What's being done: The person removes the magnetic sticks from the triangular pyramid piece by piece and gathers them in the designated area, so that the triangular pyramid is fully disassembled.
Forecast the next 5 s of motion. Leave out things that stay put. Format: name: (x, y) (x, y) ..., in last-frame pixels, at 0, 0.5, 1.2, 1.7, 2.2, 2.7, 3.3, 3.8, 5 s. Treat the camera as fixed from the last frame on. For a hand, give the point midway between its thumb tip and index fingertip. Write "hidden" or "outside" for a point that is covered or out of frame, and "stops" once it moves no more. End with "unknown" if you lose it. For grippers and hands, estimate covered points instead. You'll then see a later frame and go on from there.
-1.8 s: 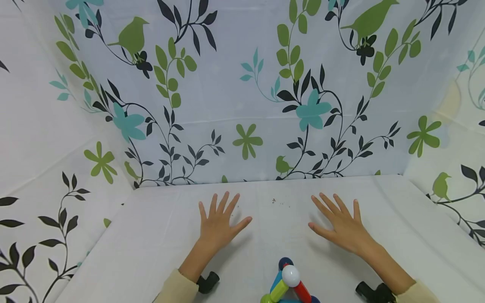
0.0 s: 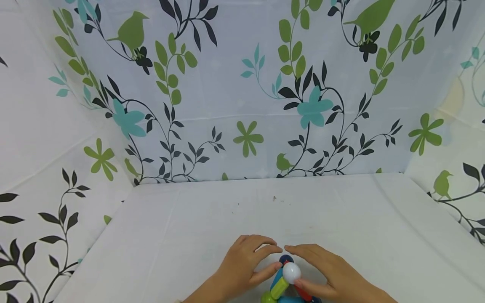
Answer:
white magnetic ball: (292, 273) (292, 274) (293, 275) (293, 275) (293, 276) (293, 275) (293, 275) (293, 275) (313, 261)
red magnetic stick: (303, 292) hidden hidden hidden hidden hidden hidden hidden (313, 284)
left hand: (278, 256) (282, 277) (283, 279) (282, 279) (269, 269) (253, 269) (252, 276) (272, 285) (275, 287)
right hand: (286, 265) (287, 275) (286, 277) (287, 277) (287, 276) (286, 276) (287, 276) (288, 276) (306, 262)

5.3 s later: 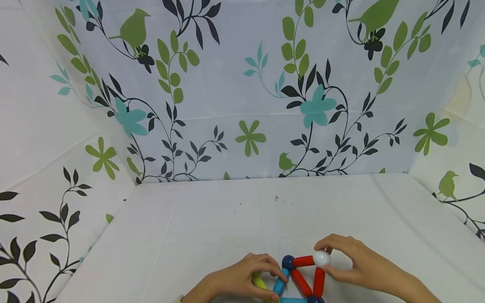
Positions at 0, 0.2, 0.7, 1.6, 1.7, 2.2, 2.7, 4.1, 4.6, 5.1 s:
white magnetic ball: (321, 258) (326, 259) (329, 266) (321, 267) (319, 268) (303, 271) (290, 272) stops
red magnetic stick: (304, 262) (306, 261) (309, 265) (301, 265) (299, 265) (285, 268) (272, 270) (266, 265) (268, 267) hidden
red magnetic stick: (318, 283) (321, 282) (323, 285) (314, 286) (310, 286) (293, 289) (280, 290) stops
multicolored magnetic stick-and-ball pyramid frame: (289, 286) (289, 286) (289, 288) (283, 287) (280, 287) (263, 289) (251, 293) (247, 293) (247, 296) (241, 296)
left hand: (277, 287) (278, 287) (277, 287) (278, 274) (277, 273) (275, 270) (275, 272) (271, 263) (278, 274) (280, 285)
right hand: (314, 260) (319, 260) (321, 267) (313, 267) (311, 267) (295, 270) (283, 272) stops

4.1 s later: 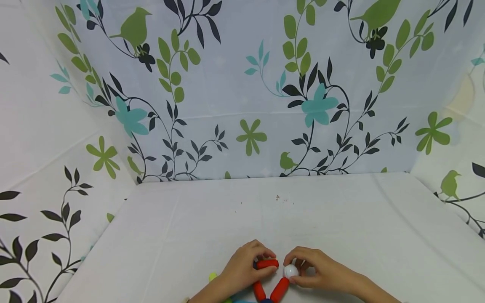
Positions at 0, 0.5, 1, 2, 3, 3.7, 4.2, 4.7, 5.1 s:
white magnetic ball: (291, 272) (291, 272) (291, 271) (291, 270) (284, 242) (279, 215) (274, 201) (275, 197) (276, 197)
multicolored magnetic stick-and-ball pyramid frame: (249, 293) (248, 296) (242, 296) stops
left hand: (272, 263) (280, 274) (281, 285) (282, 289) (282, 288) stops
right hand: (284, 271) (284, 271) (283, 271) (284, 268) (277, 241) (275, 212) (269, 199) (271, 195) (272, 195)

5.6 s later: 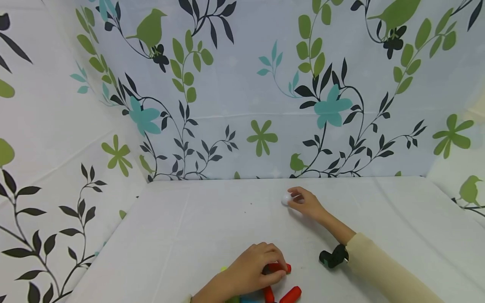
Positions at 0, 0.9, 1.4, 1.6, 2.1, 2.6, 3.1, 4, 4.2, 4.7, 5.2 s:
red magnetic stick: (280, 268) (281, 265) (282, 259) (281, 258) (281, 258) (281, 258) (281, 258) (286, 254) (289, 247) (301, 227) (304, 214)
red magnetic stick: (290, 295) (291, 294) (294, 285) stops
multicolored magnetic stick-and-ball pyramid frame: (255, 294) (255, 286) (259, 281) stops
left hand: (281, 271) (265, 263) (266, 257) stops
right hand: (285, 197) (289, 207) (288, 220) (286, 226) (279, 240) (274, 254) (273, 257) (278, 253) (282, 246) (293, 227) (298, 215)

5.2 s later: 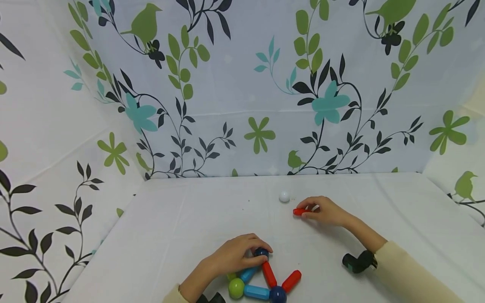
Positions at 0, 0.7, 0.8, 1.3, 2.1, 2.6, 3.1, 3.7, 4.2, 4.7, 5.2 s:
red magnetic stick: (302, 211) (302, 199) stops
red magnetic stick: (292, 281) (292, 281) (292, 281) (292, 281) (292, 281) (292, 281) (287, 270) stops
multicolored magnetic stick-and-ball pyramid frame: (258, 278) (257, 278) (257, 278) (257, 278) (257, 278) (257, 278) (255, 267) stops
left hand: (266, 255) (265, 255) (265, 255) (265, 255) (268, 258) (269, 283) (267, 274) (271, 278) stops
right hand: (295, 212) (297, 199) (296, 198) (295, 196) (300, 202) (294, 213) (285, 231) (283, 259) (280, 269) stops

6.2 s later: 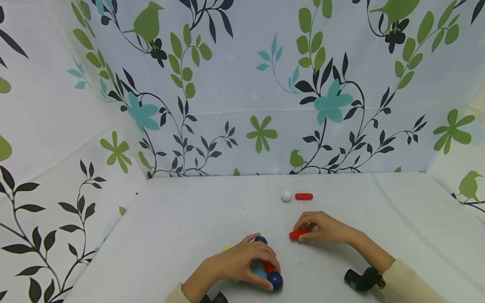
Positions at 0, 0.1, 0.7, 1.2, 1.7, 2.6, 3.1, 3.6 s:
red magnetic stick: (300, 234) (300, 230) (306, 215) (307, 206) stops
right hand: (292, 235) (292, 231) (299, 216) (302, 207) (301, 207) (302, 209) (296, 216) (286, 229)

